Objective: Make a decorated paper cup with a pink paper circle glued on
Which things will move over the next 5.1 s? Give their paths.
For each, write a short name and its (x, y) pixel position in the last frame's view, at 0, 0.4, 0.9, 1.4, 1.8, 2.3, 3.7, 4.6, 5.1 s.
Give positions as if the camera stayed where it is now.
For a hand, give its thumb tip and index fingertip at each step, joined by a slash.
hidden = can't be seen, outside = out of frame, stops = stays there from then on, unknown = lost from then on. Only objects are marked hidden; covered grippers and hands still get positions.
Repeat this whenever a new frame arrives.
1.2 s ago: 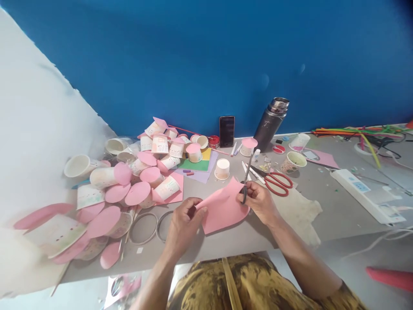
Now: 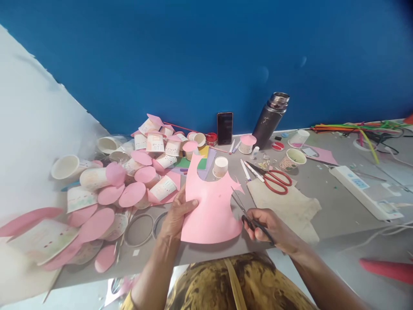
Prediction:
pink paper sheet: (210, 208) (212, 210) (211, 208) (212, 209) (210, 208) (209, 210) (201, 216) (201, 220) (198, 221)
black-handled scissors: (248, 217) (244, 217) (243, 215) (242, 215) (241, 215) (242, 217) (243, 228) (243, 231) (244, 233)
left hand: (201, 202)/(196, 175) (204, 203)/(197, 178) (204, 204)/(195, 181) (205, 204)/(196, 182) (202, 205)/(194, 182) (201, 205)/(192, 181) (197, 210)/(199, 185) (199, 215)/(203, 187) (197, 217)/(204, 188)
right hand: (253, 231)/(248, 232) (246, 232)/(244, 233) (249, 226)/(242, 231) (250, 225)/(240, 232) (246, 226)/(241, 233) (244, 230)/(243, 236) (244, 242)/(247, 245) (244, 244)/(249, 247) (244, 247)/(251, 250)

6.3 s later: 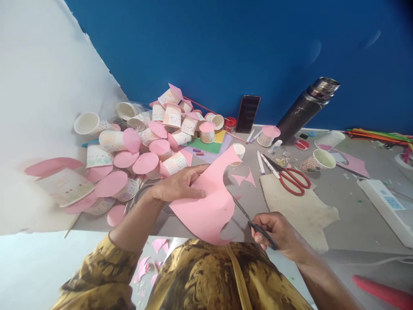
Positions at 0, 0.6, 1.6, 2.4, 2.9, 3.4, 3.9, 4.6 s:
pink paper sheet: (209, 203) (210, 205) (211, 206) (229, 196) (223, 190) stops
black-handled scissors: (252, 223) (253, 224) (253, 227) (258, 216) (256, 213) (255, 214) stops
left hand: (211, 197)/(224, 171) (214, 201)/(230, 175) (210, 203)/(234, 178) (200, 200)/(203, 191) (218, 192)/(216, 183) (217, 194)/(214, 184) stops
right hand: (251, 237)/(254, 240) (251, 241)/(255, 242) (252, 243)/(257, 244) (268, 222)/(256, 229) (260, 222)/(250, 231) (260, 224)/(249, 230) (257, 226)/(251, 232) (258, 227)/(251, 233)

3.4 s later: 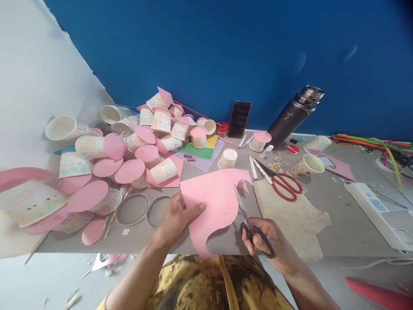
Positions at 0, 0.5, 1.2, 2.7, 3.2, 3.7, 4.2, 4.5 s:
right hand: (254, 238)/(243, 242) (251, 240)/(245, 245) (252, 240)/(245, 245) (253, 245)/(245, 249) stops

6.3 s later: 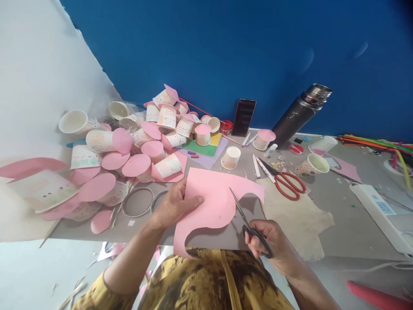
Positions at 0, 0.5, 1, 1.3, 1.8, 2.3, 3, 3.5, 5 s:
pink paper sheet: (211, 197) (210, 197) (212, 199) (212, 199) (211, 199) (211, 200) (209, 201) (209, 205) (210, 208)
left hand: (205, 198)/(203, 184) (205, 199)/(204, 184) (207, 199)/(207, 183) (207, 197)/(207, 180) (208, 198)/(207, 181) (207, 199)/(207, 182) (205, 200)/(208, 181) (206, 203)/(211, 177) (206, 208)/(218, 182)
right hand: (249, 239)/(247, 246) (248, 240)/(247, 247) (254, 243)/(249, 247) (253, 241)/(249, 246) (252, 241)/(247, 246) (251, 241)/(248, 246) (252, 244)/(253, 248) (253, 246)/(257, 251) (254, 249)/(257, 253)

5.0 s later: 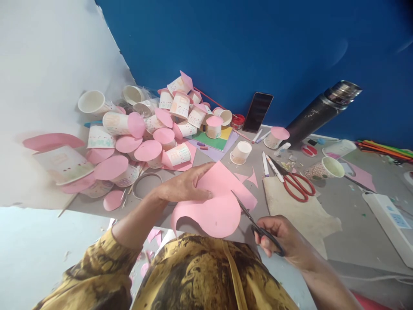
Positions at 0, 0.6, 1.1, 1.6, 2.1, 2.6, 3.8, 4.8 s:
pink paper sheet: (218, 198) (217, 186) (217, 182) (219, 186) (218, 188) (218, 189) (221, 191) (221, 191)
black-handled scissors: (256, 226) (255, 219) (248, 219) (247, 225) (247, 223) (248, 224) (251, 225) (252, 225)
left hand: (215, 198)/(228, 174) (202, 169)/(203, 159) (210, 195)/(210, 189) (226, 199)/(225, 191) (226, 200)/(222, 196) (225, 201)/(220, 195) (226, 206)/(224, 200) (226, 205)/(224, 198)
right hand: (259, 242)/(260, 247) (256, 231)/(258, 238) (247, 227)/(248, 238) (245, 232)/(246, 244) (245, 232)/(244, 242) (246, 233)/(248, 245) (250, 235)/(249, 243) (251, 235)/(252, 244)

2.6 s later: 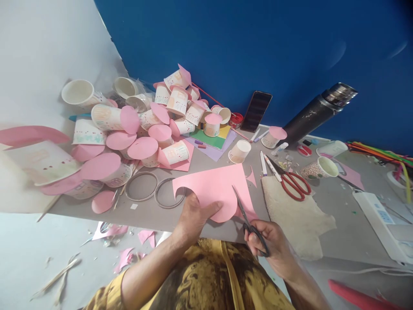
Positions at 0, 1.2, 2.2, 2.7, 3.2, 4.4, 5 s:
pink paper sheet: (217, 189) (221, 191) (221, 191) (221, 191) (222, 189) (225, 181) (223, 182)
black-handled scissors: (248, 224) (251, 225) (253, 225) (253, 227) (254, 226) (253, 214) (254, 217)
right hand: (247, 234)/(248, 245) (251, 235)/(249, 244) (252, 236)/(252, 244) (255, 238)/(255, 246) (256, 237)/(257, 245) (255, 221)/(254, 233) (255, 226)/(256, 236)

